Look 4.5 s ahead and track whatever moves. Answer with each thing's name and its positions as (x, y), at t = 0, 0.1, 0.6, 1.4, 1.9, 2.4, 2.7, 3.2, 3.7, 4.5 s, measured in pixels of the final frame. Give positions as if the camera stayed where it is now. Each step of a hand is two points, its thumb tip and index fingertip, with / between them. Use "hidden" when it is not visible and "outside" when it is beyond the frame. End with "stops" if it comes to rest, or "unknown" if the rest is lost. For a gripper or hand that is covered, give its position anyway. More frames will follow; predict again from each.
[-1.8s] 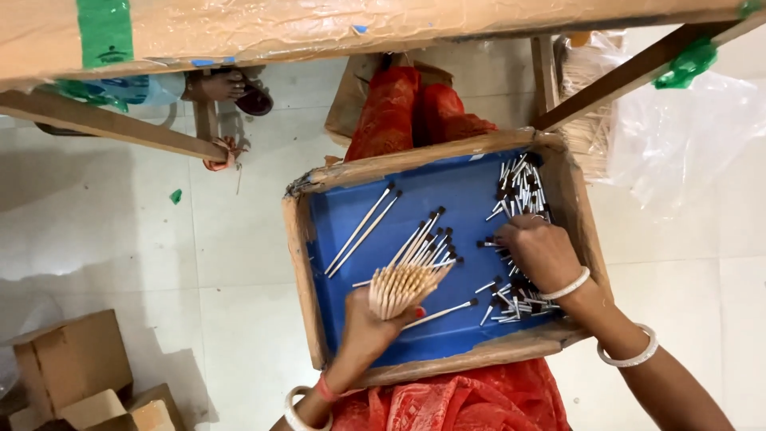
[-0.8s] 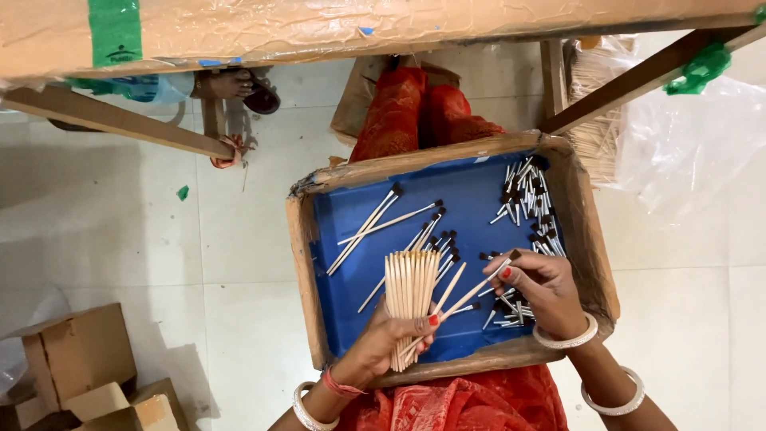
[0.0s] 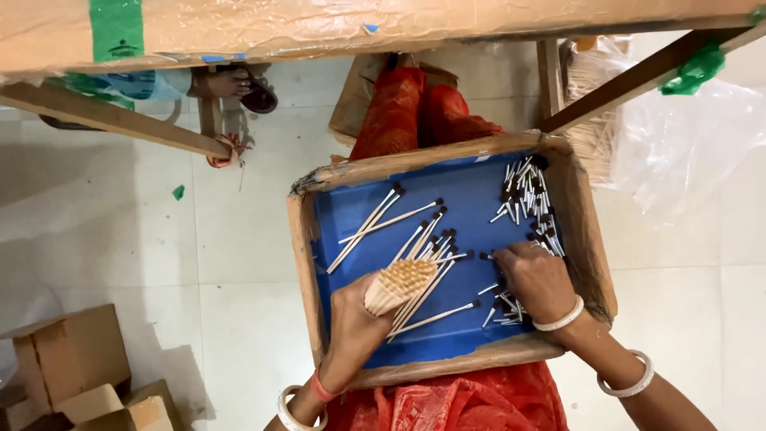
bundle of wooden sticks: (397, 286) (392, 283) (402, 296) (438, 145) (445, 127) (469, 159) (479, 164) (484, 201) (497, 122) (469, 229)
black brush head with metal ferrule: hidden hidden (501, 268) (467, 266) (467, 266) (467, 266) (467, 266) (467, 266) (467, 266) hidden
black brush head with metal ferrule: hidden hidden hidden (507, 248) (501, 247) (496, 250) (495, 249) (501, 230) (507, 213) (563, 217)
left hand: (402, 295)/(399, 274) (416, 306)/(411, 291) (433, 318)/(429, 307) (475, 146)/(479, 148) (490, 121)/(489, 117) (503, 178)/(505, 144) (512, 187)/(517, 156) (525, 226)/(518, 207) (517, 144)/(528, 129) (499, 275)/(505, 240)
right hand: (506, 263)/(499, 254) (502, 264)/(505, 255) (507, 270)/(497, 263) (514, 248)/(505, 243) (510, 246)/(501, 241) (504, 250)/(495, 243) (506, 249)/(495, 242) (520, 217)/(511, 210) (553, 219)/(542, 217) (572, 219)/(560, 208)

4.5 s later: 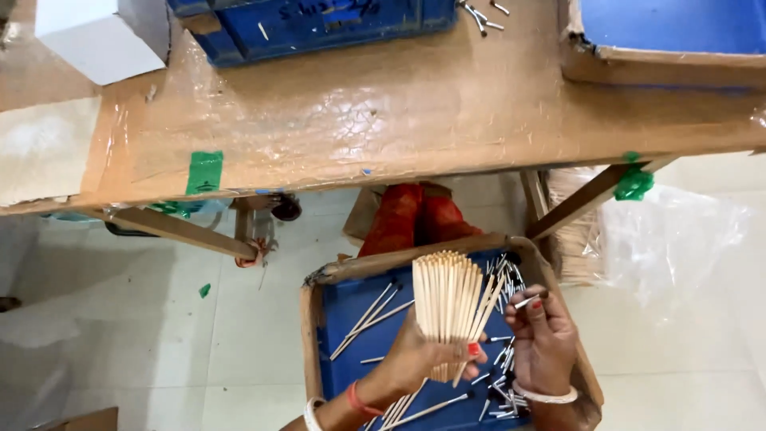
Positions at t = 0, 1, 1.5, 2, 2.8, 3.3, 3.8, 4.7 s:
bundle of wooden sticks: (446, 309) (430, 355) (382, 342) (388, 358) (402, 359) (490, 389) (504, 392) (412, 374)
black brush head with metal ferrule: (529, 299) (504, 331) (451, 344) (451, 344) hidden hidden hidden hidden
black brush head with metal ferrule: hidden hidden hidden (489, 322) (469, 343) hidden hidden hidden
left hand: (472, 347)/(477, 318) (447, 393)/(445, 345) (379, 354)/(383, 338) (410, 385)/(412, 368) (413, 388)/(414, 371) (440, 396)/(436, 375) (431, 412)/(436, 381) (422, 388)/(420, 365)
right hand: (537, 301)/(528, 292) (512, 329)/(507, 317) (495, 310)/(485, 301) (488, 324)/(486, 310) (467, 346)/(459, 344) unknown

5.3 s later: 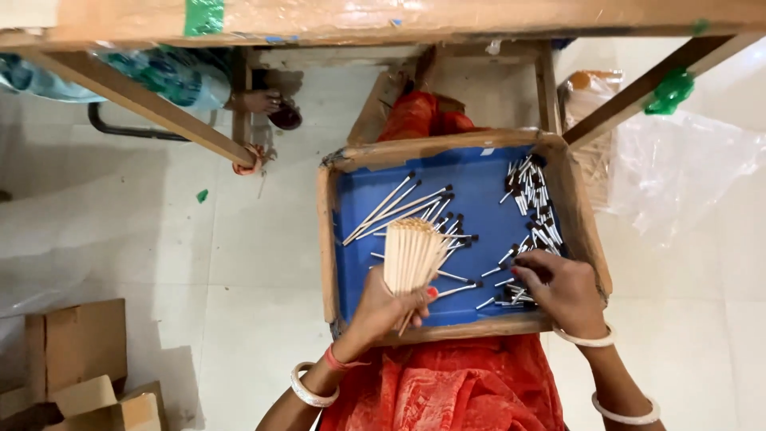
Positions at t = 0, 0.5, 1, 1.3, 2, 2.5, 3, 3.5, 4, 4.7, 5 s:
bundle of wooden sticks: (409, 261) (425, 290) (427, 256) (379, 234) (410, 270) (420, 271) (406, 256) (325, 236) (389, 244) (363, 240) (364, 243)
pile of assembled paintbrushes: (440, 237) (440, 237) (440, 237) (440, 237) (440, 237) (440, 237) (440, 237) (424, 268) (426, 259) (425, 254) (412, 210)
black brush head with metal ferrule: (507, 280) (519, 272) (498, 262) (498, 262) hidden hidden hidden hidden hidden hidden hidden
black brush head with metal ferrule: hidden hidden hidden hidden (487, 249) (469, 256) (460, 238) hidden hidden hidden hidden
left hand: (432, 294)/(434, 279) (445, 333)/(448, 297) (421, 274)/(426, 249) (400, 260)/(399, 254) (433, 302)/(431, 300) (435, 305)/(436, 302) (419, 277)/(413, 262) (364, 243)/(366, 239) (411, 263)/(415, 259) (393, 257)/(397, 251) (389, 263)/(391, 248)
right hand: (517, 274)/(519, 261) (520, 262)/(511, 253) (512, 239)/(509, 221) (527, 245)/(541, 241) (501, 237)/(496, 236) (485, 245)/(483, 238) (460, 240)/(462, 238) (438, 259)/(434, 252) (462, 266)/(444, 257) (456, 269)/(454, 262) (433, 233)/(424, 228)

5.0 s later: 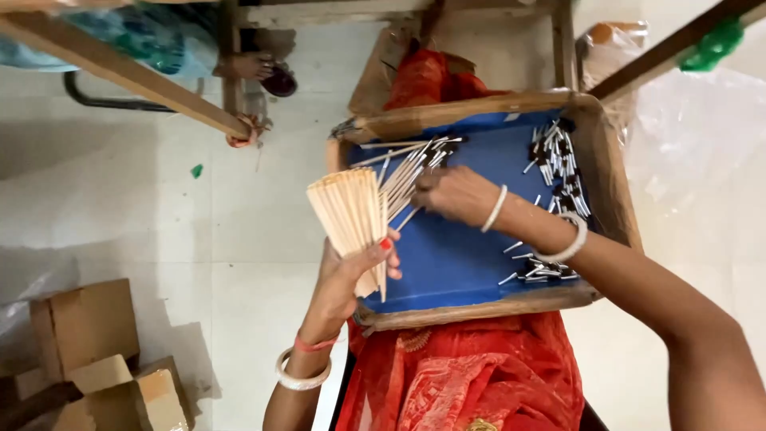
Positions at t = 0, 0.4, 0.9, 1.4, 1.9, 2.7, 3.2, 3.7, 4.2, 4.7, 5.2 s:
bundle of wooden sticks: (356, 224) (346, 229) (400, 212) (441, 199) (435, 272) (388, 249) (410, 259) (413, 259) (395, 252) (424, 253) (422, 259)
pile of assembled paintbrushes: (407, 182) (385, 204) stops
black brush head with metal ferrule: hidden hidden hidden hidden (551, 263) (472, 236) stops
black brush head with metal ferrule: hidden hidden hidden hidden hidden hidden (526, 220) (503, 242) (475, 249) stops
right hand: (430, 203)/(421, 198) (492, 256)/(483, 255) unknown

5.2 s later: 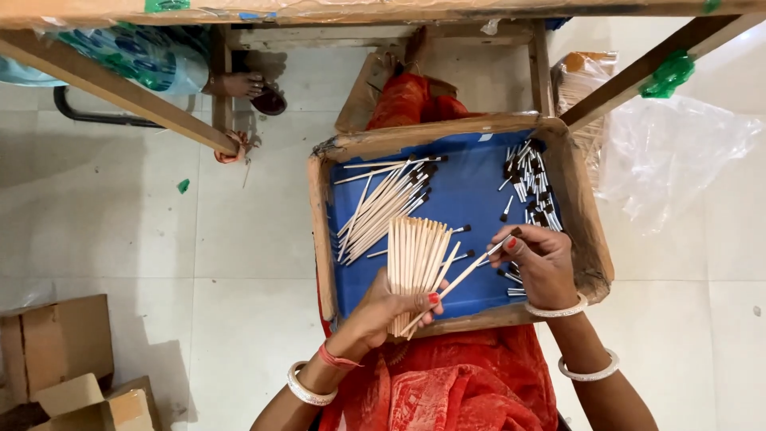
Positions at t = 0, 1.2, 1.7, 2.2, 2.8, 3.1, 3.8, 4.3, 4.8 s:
bundle of wooden sticks: (414, 267) (401, 262) (410, 269) (418, 280) (408, 267) (411, 271) (389, 265) (410, 264) (411, 271)
black brush head with metal ferrule: hidden (495, 254) (503, 254) (483, 243) (459, 232) stops
black brush head with metal ferrule: hidden hidden hidden hidden (504, 256) (512, 247) (460, 265) (460, 265) hidden
black brush head with metal ferrule: hidden hidden hidden hidden hidden hidden hidden (502, 218) (490, 243)
left hand: (436, 296)/(441, 284) (426, 287)/(424, 281) (432, 298)/(433, 294) (396, 287)/(409, 262) (430, 294)/(432, 290) (433, 298)/(432, 289) (401, 272)/(406, 251) (428, 286)/(431, 280) (431, 298)/(437, 290)
right hand: (508, 239)/(497, 237) (515, 258)/(510, 247) (509, 252)/(505, 243) (511, 246)/(499, 232) (515, 255)/(515, 243) (514, 248)/(504, 245) (497, 214)/(499, 205) (501, 223)/(503, 212) (492, 245)/(487, 241)

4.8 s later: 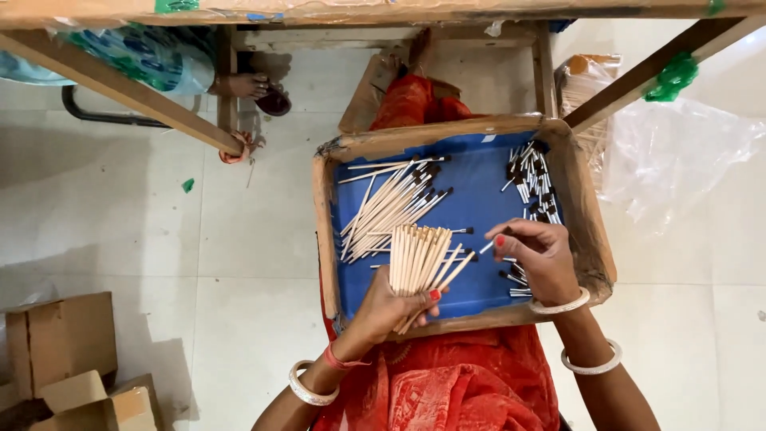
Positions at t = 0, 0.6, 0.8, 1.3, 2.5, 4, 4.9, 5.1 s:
bundle of wooden sticks: (415, 268) (422, 267) (422, 271) (404, 258) (391, 250) (423, 264) (418, 269) (419, 270)
black brush head with metal ferrule: (493, 242) (479, 248) (469, 256) hidden hidden hidden hidden hidden
black brush head with metal ferrule: hidden hidden hidden (509, 255) (457, 243) hidden hidden hidden
black brush head with metal ferrule: hidden hidden hidden hidden hidden (476, 244) (463, 287) (463, 287)
left hand: (435, 295)/(441, 288) (433, 293)/(435, 284) (400, 279)/(414, 259) (430, 284)/(432, 282) (415, 266)/(420, 258) (408, 277)/(419, 258) (437, 295)/(438, 289) (437, 296)/(437, 288)
right hand: (496, 243)/(490, 240) (481, 243)/(474, 242) (487, 248)/(486, 237) (511, 262)/(509, 251) (524, 246)/(519, 240) (497, 251)/(494, 239) (526, 247)/(519, 242) (517, 253)/(511, 250)

